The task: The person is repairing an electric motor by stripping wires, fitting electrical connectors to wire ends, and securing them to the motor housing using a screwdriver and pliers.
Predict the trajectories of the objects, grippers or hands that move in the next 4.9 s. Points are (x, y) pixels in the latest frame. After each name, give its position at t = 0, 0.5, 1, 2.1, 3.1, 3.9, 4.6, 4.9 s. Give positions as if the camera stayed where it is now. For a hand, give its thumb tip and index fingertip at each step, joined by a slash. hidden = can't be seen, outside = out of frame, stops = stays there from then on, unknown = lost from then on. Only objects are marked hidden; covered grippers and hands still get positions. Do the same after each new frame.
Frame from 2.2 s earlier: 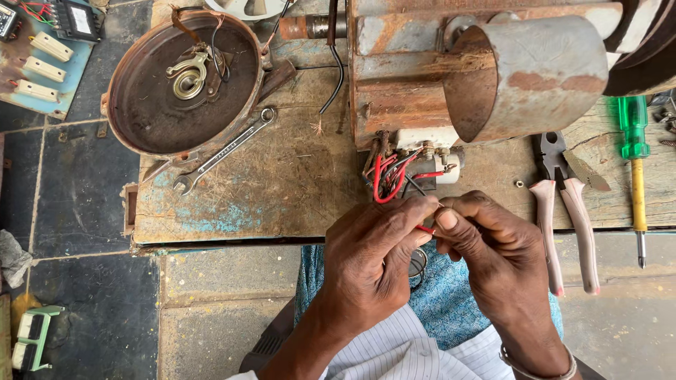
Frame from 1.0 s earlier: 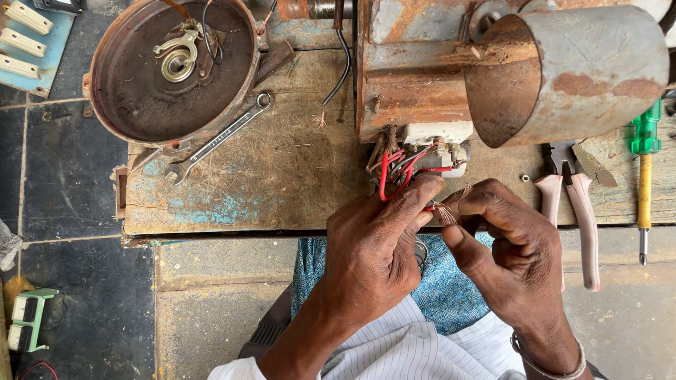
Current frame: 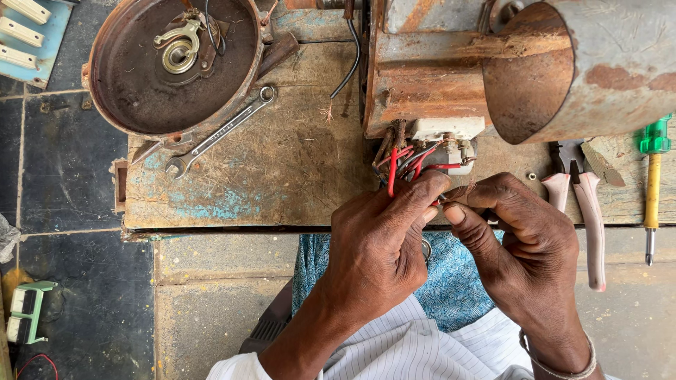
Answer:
left hand: (422, 211)/(442, 174) (417, 223)/(427, 196) (418, 222)/(383, 194) (450, 207)/(448, 175) (431, 199)/(448, 168) (433, 204)/(442, 165) (433, 207)/(449, 177) (476, 233)/(465, 173)
right hand: (449, 214)/(452, 207) (455, 209)/(457, 206) (472, 184)/(469, 194) (468, 196)/(465, 199) (455, 204)/(458, 190) (452, 200)/(458, 196) (461, 203)/(456, 196) (464, 196)/(467, 187)

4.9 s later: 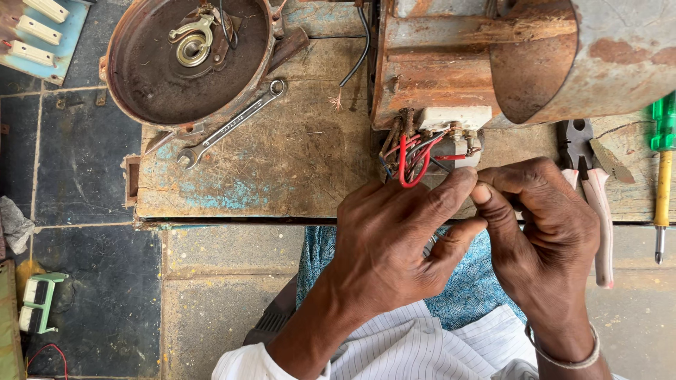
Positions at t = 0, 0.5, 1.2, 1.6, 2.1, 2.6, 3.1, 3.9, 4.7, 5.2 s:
left hand: (482, 227)/(472, 166) (435, 189)/(447, 167) (440, 191)/(445, 166) (441, 193)/(446, 171) (437, 190)/(445, 168) stops
right hand: (471, 192)/(474, 183) (511, 190)/(485, 216) (455, 190)/(472, 192) (510, 193)/(489, 190) (485, 202)/(464, 194) (447, 195)/(470, 186) (481, 199)/(475, 185) (499, 204)/(484, 196) (487, 199)/(488, 183) (467, 208)/(463, 217)

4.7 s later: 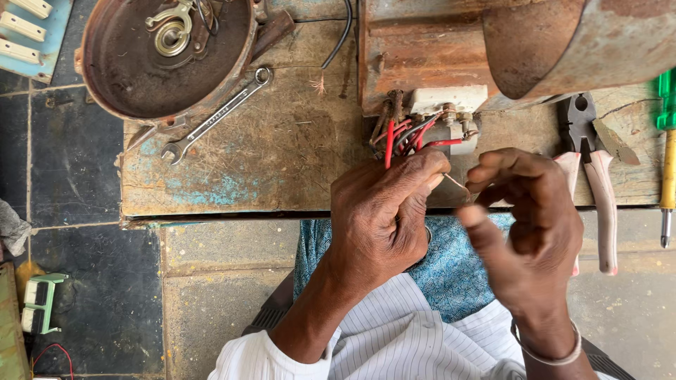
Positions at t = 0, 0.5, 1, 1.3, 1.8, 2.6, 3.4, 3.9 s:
green-handled screwdriver with yellow shaft: (670, 152) (670, 152) (670, 152) (670, 152) (670, 152) (670, 152) (671, 141) outside
left hand: (427, 179)/(437, 152) (428, 177)/(434, 154) (429, 177)/(438, 151) (431, 175)/(435, 150) (429, 178)/(441, 154) (426, 177)/(440, 154) (439, 175)/(445, 156) (443, 176)/(440, 159)
right hand: (481, 185)/(483, 169) (462, 196)/(459, 205) (478, 196)/(468, 181) (444, 186)/(472, 182) (519, 183)/(468, 200) (478, 194)/(458, 211) outside outside

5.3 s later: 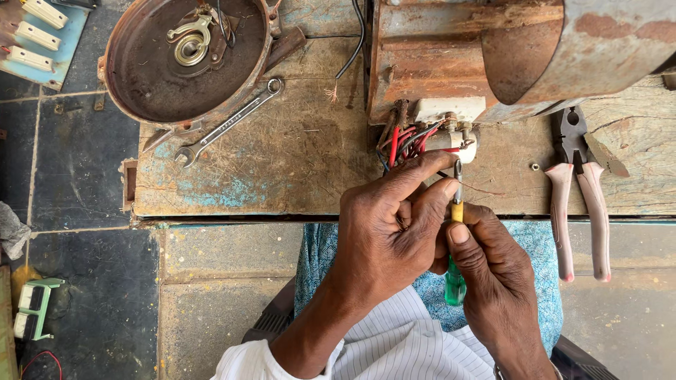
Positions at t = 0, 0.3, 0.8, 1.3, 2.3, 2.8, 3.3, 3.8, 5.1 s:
green-handled screwdriver with yellow shaft: (456, 227) (460, 221) (460, 217) (442, 196) (444, 199) (446, 191) (457, 184) (453, 189) (451, 185)
left hand: (449, 191)/(449, 159) (446, 193)/(449, 171) (446, 193)/(458, 161) (438, 191)/(467, 170) (441, 202)/(448, 186) (445, 196)/(448, 184) (439, 192)/(449, 160) (437, 198)/(452, 166) (441, 202)/(437, 187)
right hand: (457, 230)/(434, 219) (469, 225)/(439, 212) (479, 194)/(446, 232) (461, 201)/(440, 241) (454, 210)/(441, 235) (455, 207)/(461, 197) (463, 199)/(457, 183) (458, 206)/(460, 191) (448, 199)/(450, 183)

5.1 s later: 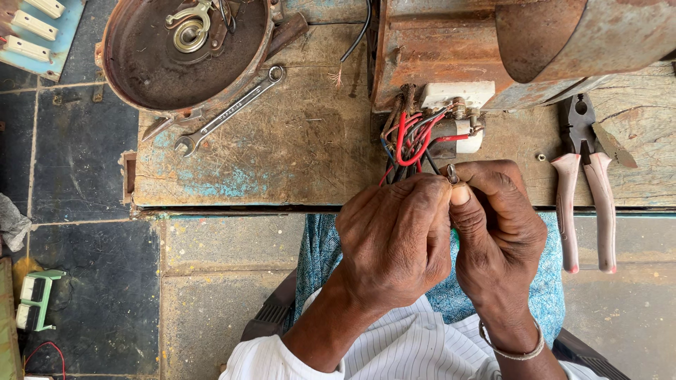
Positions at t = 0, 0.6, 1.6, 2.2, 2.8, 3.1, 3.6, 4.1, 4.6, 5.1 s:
green-handled screwdriver with yellow shaft: (453, 175) (462, 207) (445, 172) (447, 173) (463, 219) (467, 245) (517, 273) (605, 138) (575, 135) (536, 180)
bunch of red and black motor wires: (414, 148) (415, 143) (414, 135) (415, 135) (412, 140) (411, 141) (421, 137) (427, 134) (415, 129) (411, 131)
left hand: (442, 193)/(438, 177) (433, 179)/(440, 171) (436, 177)/(442, 154) (440, 175)/(449, 163) (437, 185)/(440, 157) (439, 180)/(443, 162) (433, 192)/(450, 170) (418, 195)/(459, 164) (423, 171)/(451, 161) (437, 177)/(449, 176)
right hand: (450, 191)/(452, 174) (463, 187)/(458, 173) (452, 186)/(467, 176) (454, 189)/(464, 179) (444, 241)/(455, 193) (447, 304)/(478, 236) (625, 379)/(520, 281) (647, 158)/(625, 153) (620, 101)/(600, 133) (530, 197)/(605, 156)

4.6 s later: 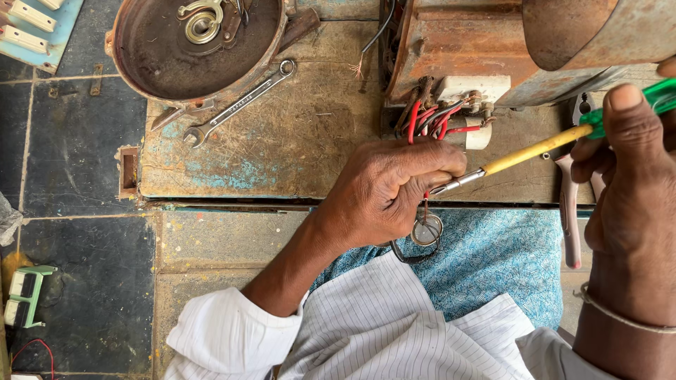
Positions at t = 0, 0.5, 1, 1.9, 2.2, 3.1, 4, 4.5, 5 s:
green-handled screwdriver with yellow shaft: (570, 137) (536, 178) (490, 218) (457, 281) (443, 257) (619, 123) (533, 190) (471, 239) (434, 241)
bunch of red and black motor wires: (426, 127) (422, 128) (419, 127) (429, 135) (431, 134) (444, 133) (425, 130) (418, 138) (425, 135)
left hand: (432, 167)/(460, 157) (446, 171)/(457, 170) (450, 163)/(454, 164) (460, 173)/(466, 152) (464, 182)/(466, 157) (432, 187)/(476, 166) (447, 186)/(455, 154) (453, 199)/(423, 165) (431, 189)/(425, 174)
right hand: (612, 106)/(593, 137) (530, 194)/(598, 157) (489, 254)/(515, 233) outside/(436, 334) (418, 323)/(437, 260) (675, 125)/outside (558, 198)/(595, 182) (472, 265)/(502, 256) (548, 228)/(619, 203)

